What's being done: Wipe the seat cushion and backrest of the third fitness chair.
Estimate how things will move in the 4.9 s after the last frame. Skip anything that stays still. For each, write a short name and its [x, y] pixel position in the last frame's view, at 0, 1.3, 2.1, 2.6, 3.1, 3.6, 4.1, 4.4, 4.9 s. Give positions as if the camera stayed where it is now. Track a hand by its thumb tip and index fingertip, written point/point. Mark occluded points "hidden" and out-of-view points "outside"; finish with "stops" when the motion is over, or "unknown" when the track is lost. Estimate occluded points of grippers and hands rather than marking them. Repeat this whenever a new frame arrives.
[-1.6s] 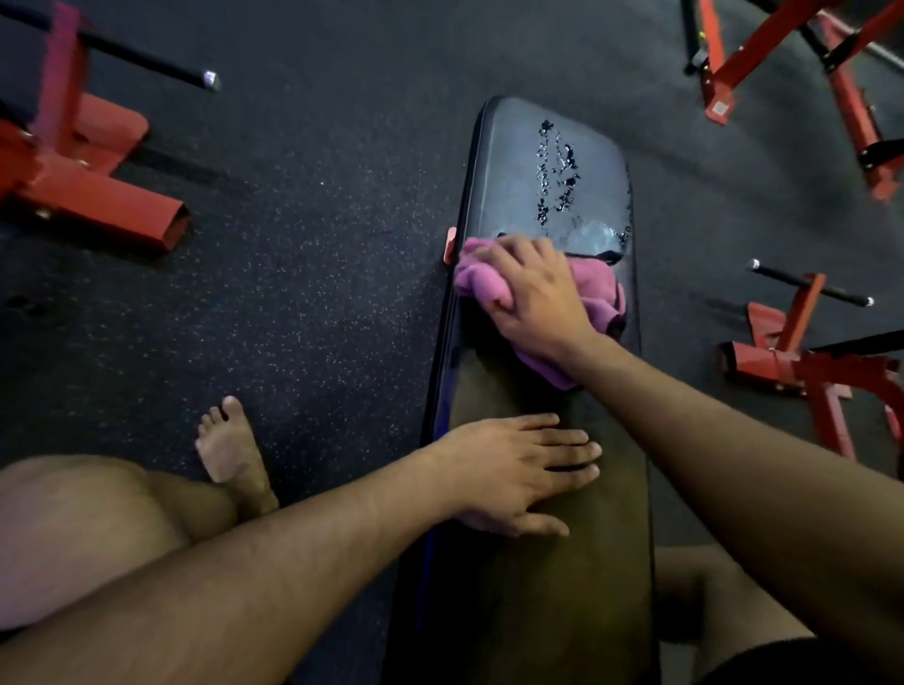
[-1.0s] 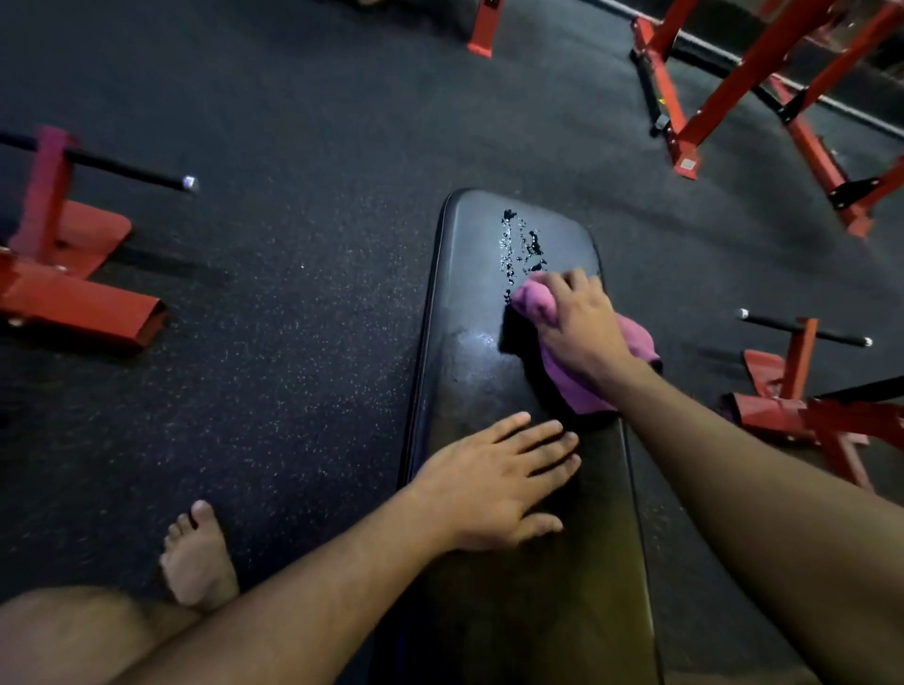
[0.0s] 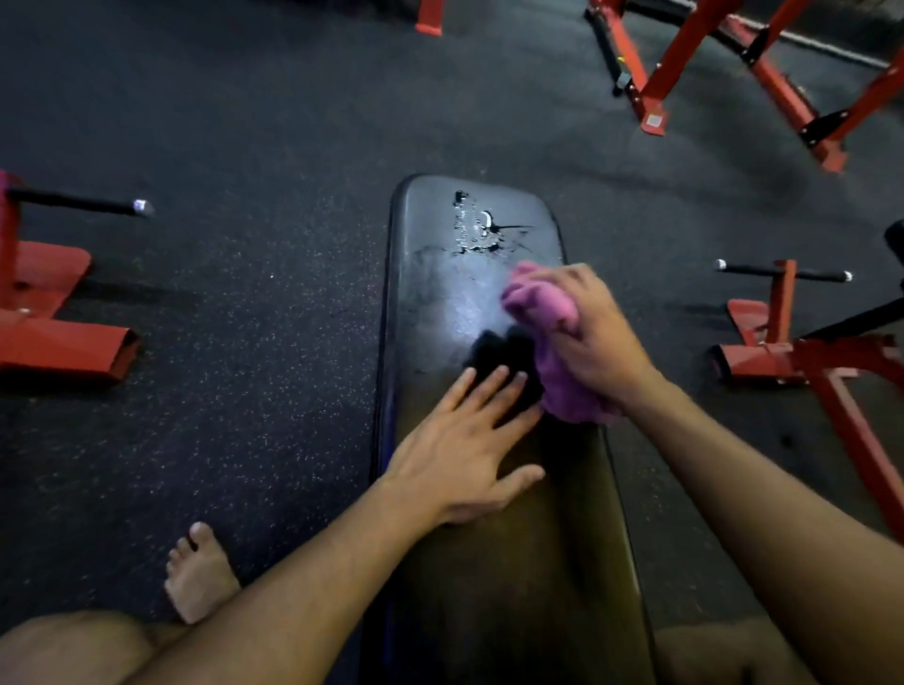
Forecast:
pink cleaning cloth: [557, 339] [616, 430] [642, 452] [570, 310] [592, 334] [571, 261] [605, 318] [585, 302] [546, 215]
left hand: [536, 466]/[539, 400] [536, 440]/[536, 383] [568, 387]/[538, 348] [547, 317]/[530, 269] [549, 318]/[531, 269] [545, 318]/[528, 268] [528, 308]/[508, 262] [510, 291]/[483, 251] [517, 290]/[489, 245]
right hand: [559, 328]/[534, 298] [608, 388]/[592, 359] [630, 396]/[623, 370] [554, 259]/[570, 249] [571, 303]/[579, 295] [554, 224]/[568, 222] [572, 313]/[572, 254] [543, 329]/[523, 282] [499, 212]/[496, 186]

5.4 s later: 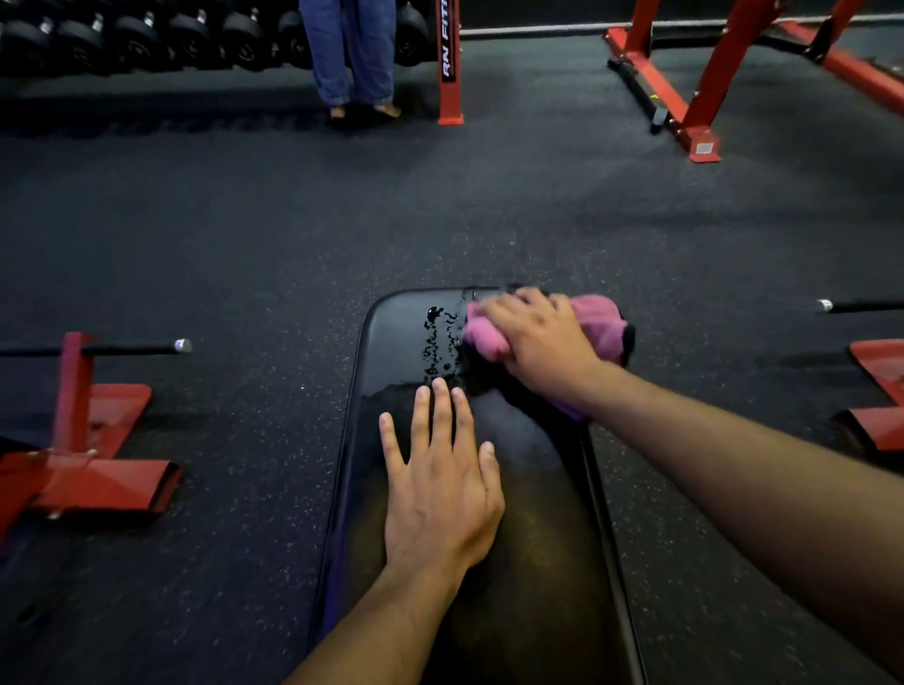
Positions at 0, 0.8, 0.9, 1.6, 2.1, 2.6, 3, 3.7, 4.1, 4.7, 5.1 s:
pink cleaning cloth: [551, 336] [552, 320] [551, 320] [513, 323] [435, 315] [428, 308] [444, 305] [638, 400] [567, 344] [596, 423] [576, 299]
left hand: [487, 445]/[457, 385] [483, 442]/[454, 389] [484, 442]/[456, 389] [496, 567]/[492, 482] [494, 566]/[492, 481] [490, 567]/[489, 484] [489, 566]/[488, 485] [489, 560]/[492, 481] [489, 562]/[492, 482] [493, 565]/[494, 485] [489, 421]/[494, 367]
right hand: [499, 343]/[482, 310] [502, 326]/[490, 295] [505, 325]/[492, 292] [456, 325]/[457, 280] [375, 343]/[361, 312] [368, 353]/[352, 326] [399, 345]/[378, 315] [619, 343]/[616, 335] [551, 306]/[553, 303] [568, 378]/[572, 384] [535, 284]/[527, 284]

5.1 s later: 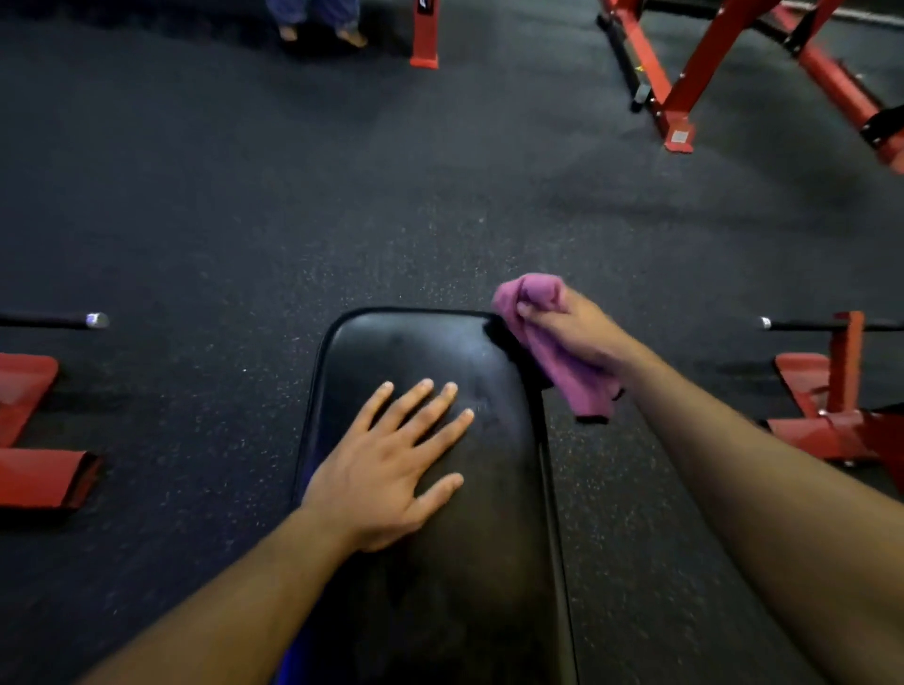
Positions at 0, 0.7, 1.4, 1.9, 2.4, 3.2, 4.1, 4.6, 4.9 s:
pink cleaning cloth: [555, 342] [421, 308] [554, 384] [406, 315] [390, 308] [360, 313] [294, 383] [298, 378] [259, 514]
left hand: [457, 480]/[464, 414] [442, 477]/[460, 413] [443, 473]/[459, 412] [443, 473]/[462, 412] [431, 491]/[439, 422] [422, 527]/[423, 441] [434, 538]/[432, 452] [451, 679]/[415, 568] outside/[414, 599]
right hand: [514, 319]/[506, 319] [349, 305]/[371, 305] [525, 344]/[517, 341] [332, 323]/[356, 312] [320, 324]/[333, 306] [313, 348]/[333, 332] [269, 471]/[296, 435] [273, 443]/[305, 415] [237, 618]/[285, 571]

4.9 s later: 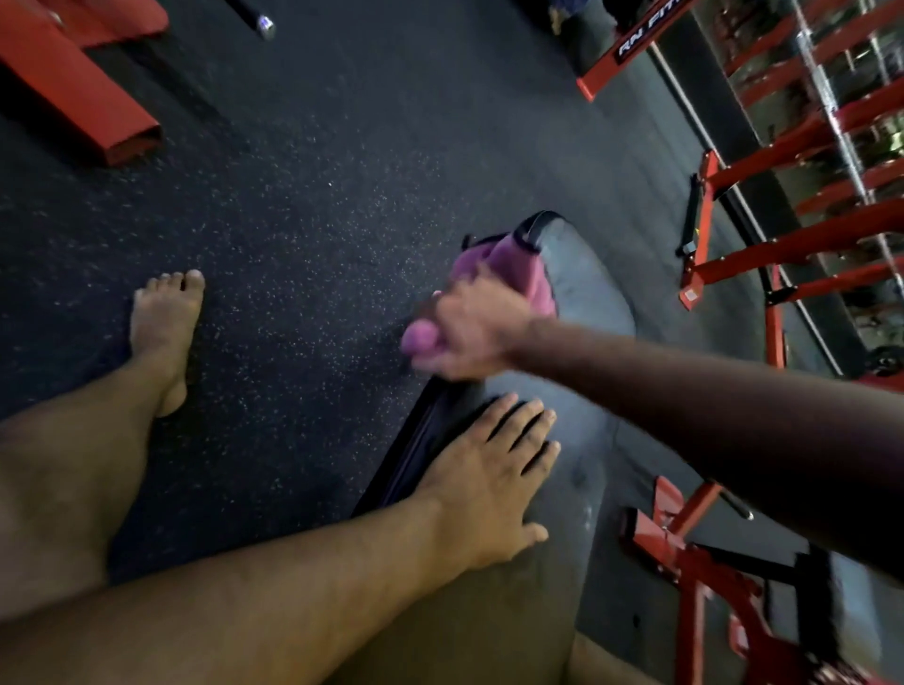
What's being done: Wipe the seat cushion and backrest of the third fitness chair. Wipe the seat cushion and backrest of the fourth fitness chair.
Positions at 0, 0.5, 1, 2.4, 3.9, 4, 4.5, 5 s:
pink cleaning cloth: [486, 290] [509, 245] [486, 273] [591, 402] outside outside outside hidden
left hand: [557, 510]/[571, 418] [554, 517]/[569, 425] [539, 616]/[558, 507] [534, 587]/[532, 504] outside/[829, 84] outside outside outside
right hand: [412, 349]/[451, 345] [443, 282]/[489, 280] [411, 343]/[460, 329] [510, 395]/[534, 367] outside outside outside unknown

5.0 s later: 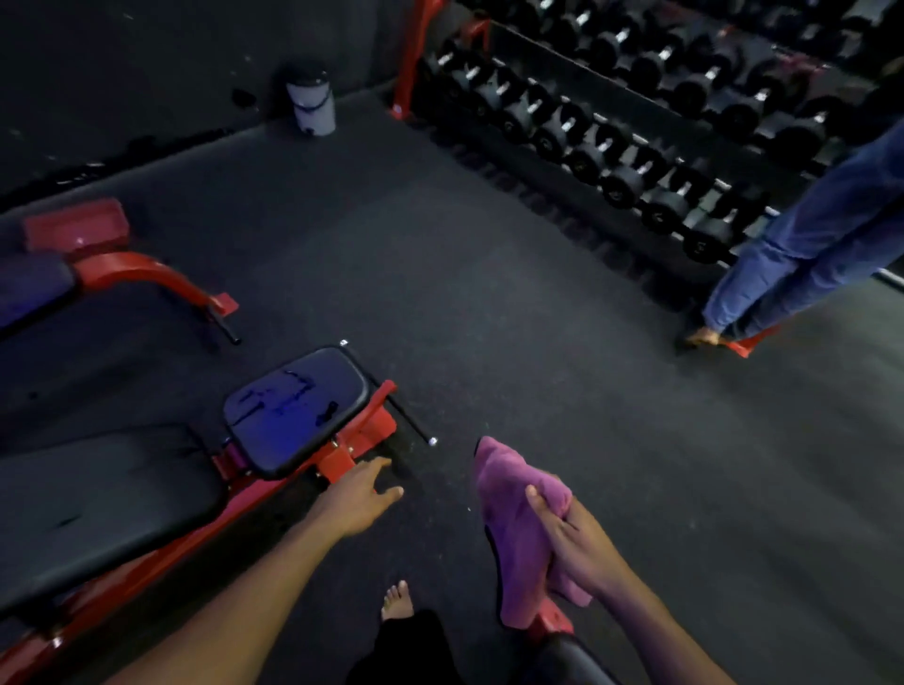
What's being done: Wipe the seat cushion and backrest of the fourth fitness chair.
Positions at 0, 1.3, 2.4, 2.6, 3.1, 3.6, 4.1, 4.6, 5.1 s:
pink cleaning cloth: [523, 525] [383, 402] [282, 399] [276, 402] [277, 433] [271, 420] [259, 404] [294, 460] [291, 463]
left hand: [395, 485]/[381, 457] [261, 503]/[210, 488] [138, 488]/[105, 461] [136, 487]/[105, 461] [134, 489]/[118, 463] [135, 491]/[118, 466] [138, 489]/[125, 464] [154, 500]/[160, 468] [166, 496]/[187, 473]
right hand: [525, 485]/[511, 479] [362, 381]/[356, 388] [277, 413]/[262, 394] [272, 408]/[237, 395] [269, 464]/[238, 461] [274, 460]/[241, 454] [247, 428]/[217, 427] [287, 485]/[252, 480] [267, 482]/[252, 454]

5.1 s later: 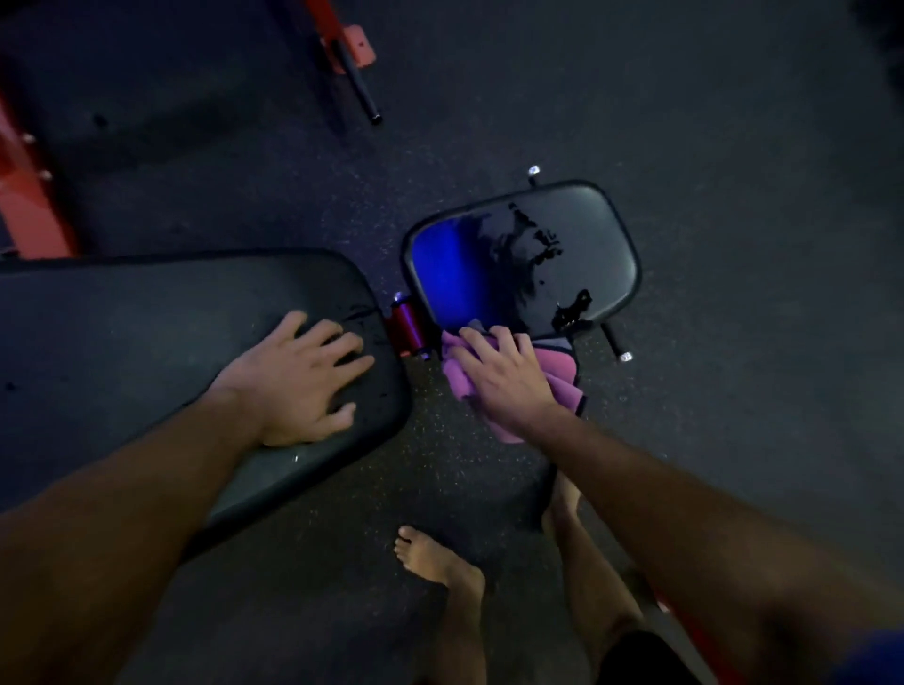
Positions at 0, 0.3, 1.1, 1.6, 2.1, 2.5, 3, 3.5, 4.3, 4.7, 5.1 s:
pink cleaning cloth: [514, 379] [519, 377] [548, 347] [579, 343] [550, 291] [606, 243] [590, 220] [580, 269] [652, 271] [618, 201] [661, 286]
left hand: [354, 408]/[366, 358] [360, 403]/[373, 346] [357, 402]/[360, 352] [356, 402]/[362, 351] [357, 386]/[347, 327] [359, 382]/[348, 323] [358, 385]/[348, 326] [359, 388]/[351, 327] [549, 260]/[528, 215] [542, 266]/[528, 217] [541, 267]/[529, 218]
right hand: [469, 395]/[453, 344] [491, 385]/[469, 343] [550, 314]/[545, 284] [573, 328]/[573, 288] [507, 294]/[503, 238] [580, 228]/[577, 188] [554, 205]/[547, 170] [550, 252]/[538, 213] [634, 226]/[627, 213] [576, 163]/[575, 166] [631, 235]/[624, 240]

